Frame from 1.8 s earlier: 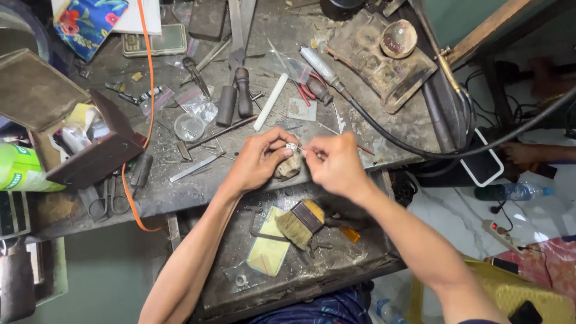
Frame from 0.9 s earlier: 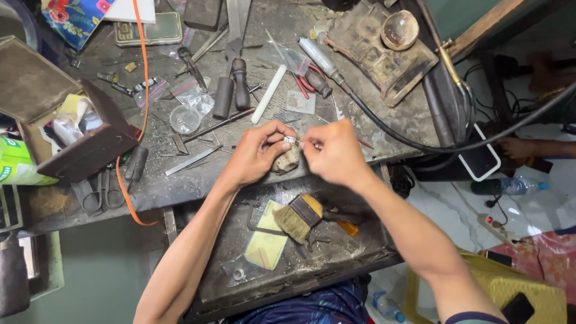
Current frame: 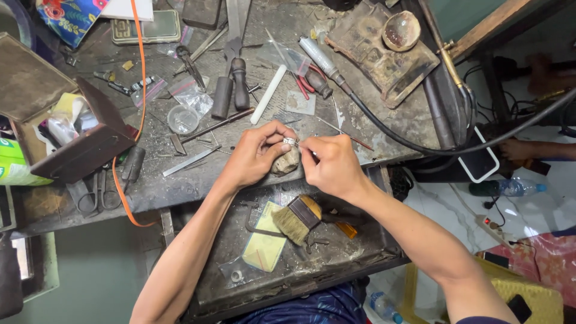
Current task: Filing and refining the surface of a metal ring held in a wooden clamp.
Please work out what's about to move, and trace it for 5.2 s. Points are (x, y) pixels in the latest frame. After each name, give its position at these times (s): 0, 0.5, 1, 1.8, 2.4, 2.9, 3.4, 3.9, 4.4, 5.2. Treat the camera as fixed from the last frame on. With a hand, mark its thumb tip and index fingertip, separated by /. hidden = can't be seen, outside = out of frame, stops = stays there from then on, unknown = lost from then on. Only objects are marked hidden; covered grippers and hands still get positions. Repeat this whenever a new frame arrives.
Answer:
right hand: (304, 144)/(307, 159) (306, 144)/(310, 152) (304, 148)/(298, 142) (307, 146)/(298, 140) (304, 148)/(294, 145) (305, 147)/(294, 146) (306, 147)/(294, 145) (306, 146)/(302, 152) (303, 148)/(307, 157) (303, 145)/(304, 151)

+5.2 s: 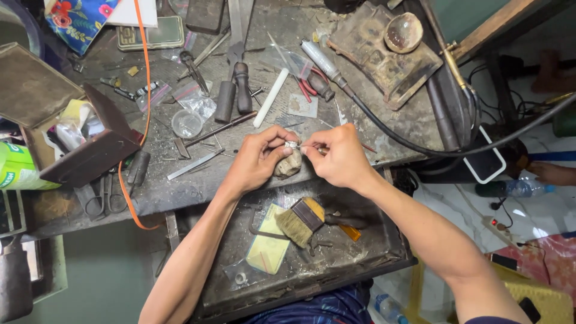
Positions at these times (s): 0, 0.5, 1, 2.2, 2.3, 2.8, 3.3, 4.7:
right hand: (306, 149)/(307, 155) (305, 147)/(306, 158) (306, 148)/(305, 158) (306, 148)/(305, 155) (307, 148)/(302, 155) (307, 149)/(297, 150) (307, 150)/(297, 149) (306, 148)/(315, 156)

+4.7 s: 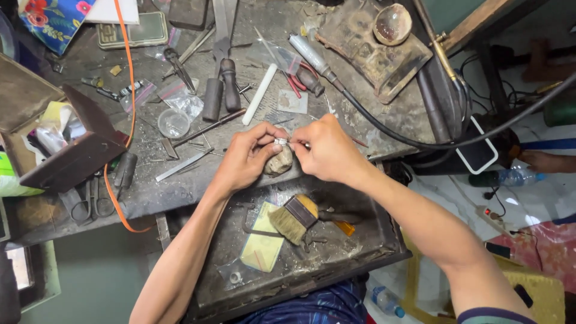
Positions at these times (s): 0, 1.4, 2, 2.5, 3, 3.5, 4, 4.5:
left hand: (280, 144)/(285, 136) (276, 139)/(279, 122) (276, 140)/(280, 124) (275, 141)/(280, 125) (276, 141)/(280, 124) (278, 144)/(280, 126) (282, 150)/(279, 139) (277, 141)/(282, 137)
right hand: (296, 144)/(305, 152) (282, 141)/(283, 133) (282, 142)/(283, 134) (283, 141)/(282, 134) (282, 141)/(283, 134) (283, 141)/(280, 135) (294, 143)/(289, 136) (300, 148)/(292, 141)

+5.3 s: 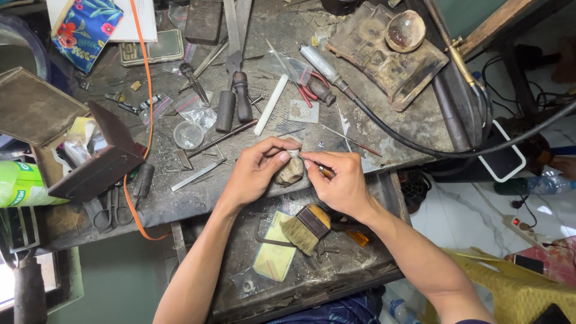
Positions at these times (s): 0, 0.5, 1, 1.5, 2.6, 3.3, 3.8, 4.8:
small wooden-handled engraving tool: (320, 167) (321, 168) (321, 168) (320, 160) (317, 158) stops
right hand: (309, 161)/(299, 157) (309, 162)/(299, 160) (308, 162)/(298, 159) (309, 159)/(303, 160) (308, 160)/(311, 170) (308, 160)/(311, 167) (305, 157)/(308, 165) (306, 159)/(313, 167)

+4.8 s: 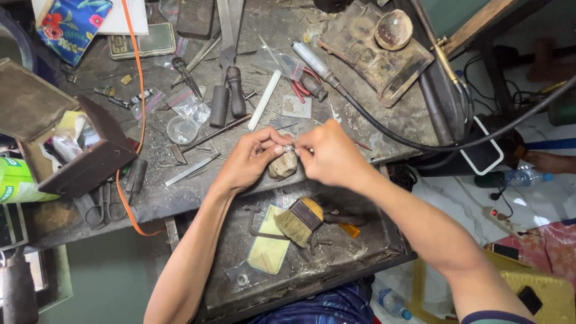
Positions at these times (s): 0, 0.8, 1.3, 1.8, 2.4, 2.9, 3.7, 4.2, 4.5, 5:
right hand: (300, 153)/(307, 161) (301, 153)/(308, 161) (305, 154)/(296, 151) (303, 152)/(294, 150) (304, 151)/(295, 147) (303, 151)/(293, 147) (300, 149)/(301, 156) stops

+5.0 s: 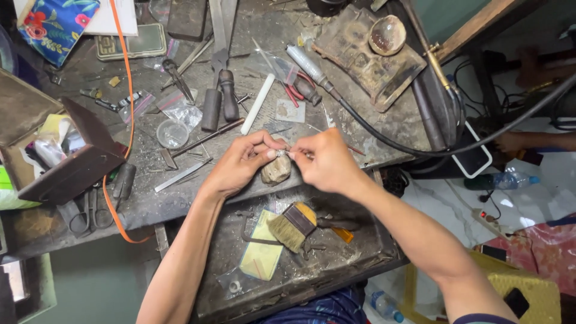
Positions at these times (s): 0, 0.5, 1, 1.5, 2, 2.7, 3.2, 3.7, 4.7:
right hand: (294, 158)/(296, 164) (292, 158)/(294, 164) (294, 156)/(295, 162) (297, 156)/(298, 162) (300, 162)/(289, 155) (297, 158)/(286, 156) (298, 158)/(285, 155) (297, 157)/(287, 158) (294, 159)/(301, 169)

